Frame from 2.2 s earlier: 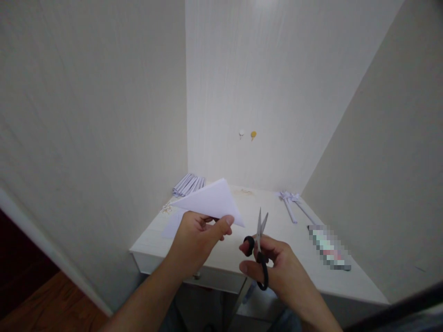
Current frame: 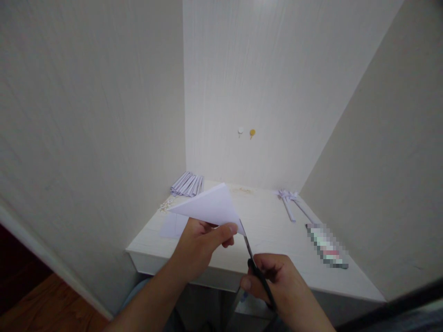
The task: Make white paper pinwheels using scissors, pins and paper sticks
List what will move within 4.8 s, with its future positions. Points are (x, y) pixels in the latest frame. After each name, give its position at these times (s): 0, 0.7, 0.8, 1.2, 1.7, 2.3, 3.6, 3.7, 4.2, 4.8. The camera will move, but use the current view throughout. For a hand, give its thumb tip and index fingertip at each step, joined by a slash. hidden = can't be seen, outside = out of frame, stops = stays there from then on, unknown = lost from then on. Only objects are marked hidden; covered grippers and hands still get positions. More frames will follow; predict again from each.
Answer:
folded white paper sheet: (213, 206) (218, 209) (219, 210) (216, 218) (214, 217) (231, 231) (230, 225) (226, 223) (227, 222) (230, 230)
black-handled scissors: (252, 258) (251, 255) (250, 251) (248, 231) stops
left hand: (236, 226)/(233, 236) (240, 228)/(235, 238) (239, 225)/(235, 234) (231, 231)/(227, 239) (227, 230)/(224, 240) (236, 255)/(235, 257) (224, 217)/(221, 232) (221, 215)/(219, 230) (220, 216)/(219, 229) (225, 222)/(224, 234)
right hand: (236, 282)/(261, 290) (233, 268)/(258, 279) (232, 256)/(252, 272) (245, 237)/(249, 239) (249, 230)/(251, 228) (239, 222)/(239, 229) (231, 247)/(231, 250) (232, 247)/(232, 250) (229, 245)/(230, 250) (244, 232)/(239, 220)

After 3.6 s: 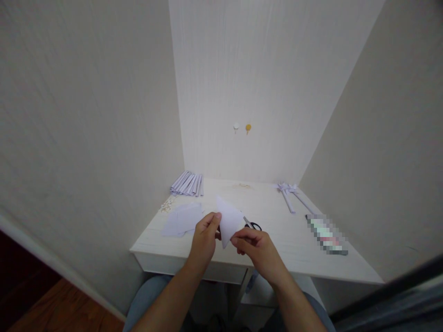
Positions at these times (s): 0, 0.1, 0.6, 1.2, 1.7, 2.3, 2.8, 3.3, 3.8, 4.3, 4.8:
folded white paper sheet: (229, 220) (225, 218) (226, 218) (229, 225) (232, 225) (232, 264) (231, 220) (238, 170) (239, 158) stops
left hand: (223, 212)/(220, 227) (220, 211)/(219, 225) (219, 212)/(219, 225) (224, 217)/(223, 229) (225, 219)/(224, 232) (236, 243)/(229, 255) (227, 210)/(219, 203) (234, 163)/(224, 150) (237, 157)/(235, 159) (238, 151)/(236, 154) (239, 151)/(239, 156)
right hand: (231, 241)/(230, 244) (232, 241)/(232, 244) (229, 239)/(230, 244) (242, 225)/(238, 215) (240, 229)/(240, 219) (241, 248)/(238, 240) (242, 217)/(246, 219) (239, 169)/(235, 171) (238, 158)/(237, 161) (249, 156)/(249, 158) (252, 167)/(242, 162)

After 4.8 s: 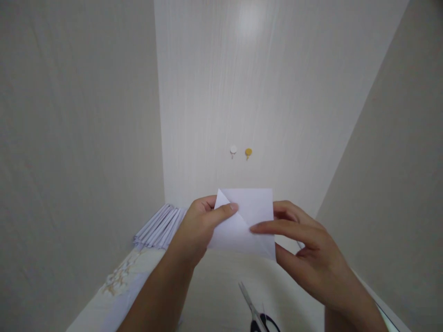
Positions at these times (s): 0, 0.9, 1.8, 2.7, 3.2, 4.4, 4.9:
folded white paper sheet: (244, 219) (251, 236) (259, 240) (260, 242) (266, 225) (264, 229) (263, 229)
left hand: (242, 206)/(242, 209) (253, 217)/(248, 247) (259, 227)/(265, 232) (259, 225)/(268, 232) (247, 214)/(249, 220) (252, 216)/(250, 215) (250, 216)/(248, 217)
right hand: (269, 238)/(250, 232) (263, 235)/(262, 239) (261, 232)/(264, 239) (263, 229)/(270, 233) (288, 226)/(288, 210) (281, 222)/(280, 228) (281, 224)/(280, 228)

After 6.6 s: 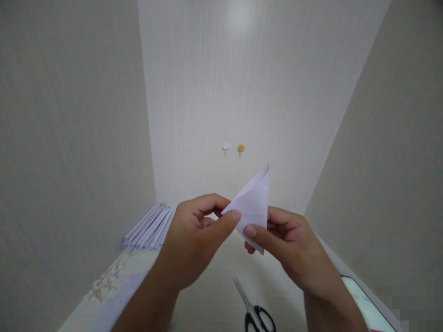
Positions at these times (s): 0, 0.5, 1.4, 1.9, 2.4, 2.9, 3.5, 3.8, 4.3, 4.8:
folded white paper sheet: (252, 208) (251, 214) (253, 237) (249, 210) (236, 199) (231, 194) (244, 212) (250, 239) hidden hidden
left hand: (243, 212)/(238, 222) (244, 217)/(239, 229) (248, 231)/(239, 245) (238, 213)/(233, 225) (225, 200)/(222, 211) (222, 198)/(219, 210) (236, 212)/(231, 222) (240, 242)/(232, 251) unknown
right hand: (244, 228)/(243, 233) (254, 215)/(254, 227) (275, 201)/(271, 220) (240, 229)/(233, 232) (242, 226)/(241, 241) (243, 229)/(243, 246) (251, 221)/(251, 234) (252, 268)/(255, 288) unknown

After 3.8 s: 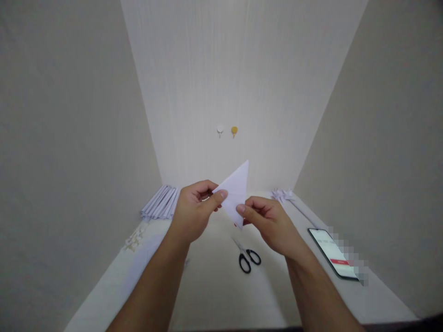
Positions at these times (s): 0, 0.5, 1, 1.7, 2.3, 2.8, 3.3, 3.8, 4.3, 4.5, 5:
folded white paper sheet: (235, 192) (215, 309) hidden outside (193, 292) (183, 271) (188, 271) (187, 274) (185, 283) (180, 278) (186, 264)
black-handled scissors: (244, 253) (244, 253) (244, 253) (244, 253) (244, 253) (241, 256) (243, 250) (243, 257) (251, 268) (251, 258) (260, 251)
left hand: (228, 193)/(224, 200) (196, 320)/(191, 323) unknown
right hand: (236, 207)/(239, 221) outside unknown

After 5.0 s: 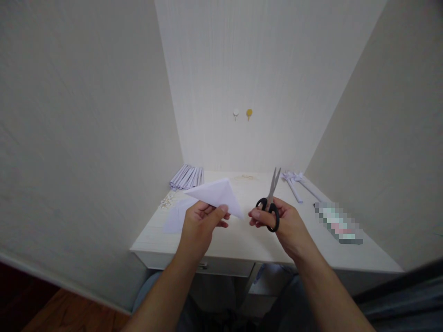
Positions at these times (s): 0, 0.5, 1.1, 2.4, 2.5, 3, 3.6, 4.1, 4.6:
folded white paper sheet: (218, 196) (227, 201) (228, 202) (214, 197) (213, 197) (202, 187) (210, 188) stops
black-handled scissors: (269, 202) (257, 209) (260, 211) (260, 215) (259, 212) (254, 237) (253, 246) stops
left hand: (229, 207)/(226, 207) (237, 211)/(235, 214) (206, 196)/(214, 207) (225, 212)/(231, 227) (229, 214)/(232, 228) (226, 206)/(227, 217) (233, 212)/(233, 221) (235, 214)/(235, 220) (234, 214)/(234, 224)
right hand: (249, 213)/(257, 212) (239, 220)/(246, 223) (244, 226)/(247, 233) (237, 228)/(244, 230) (237, 227)/(243, 230) (238, 258)/(240, 251) (238, 274)/(248, 270) (235, 271)/(252, 271) (235, 270)/(255, 273)

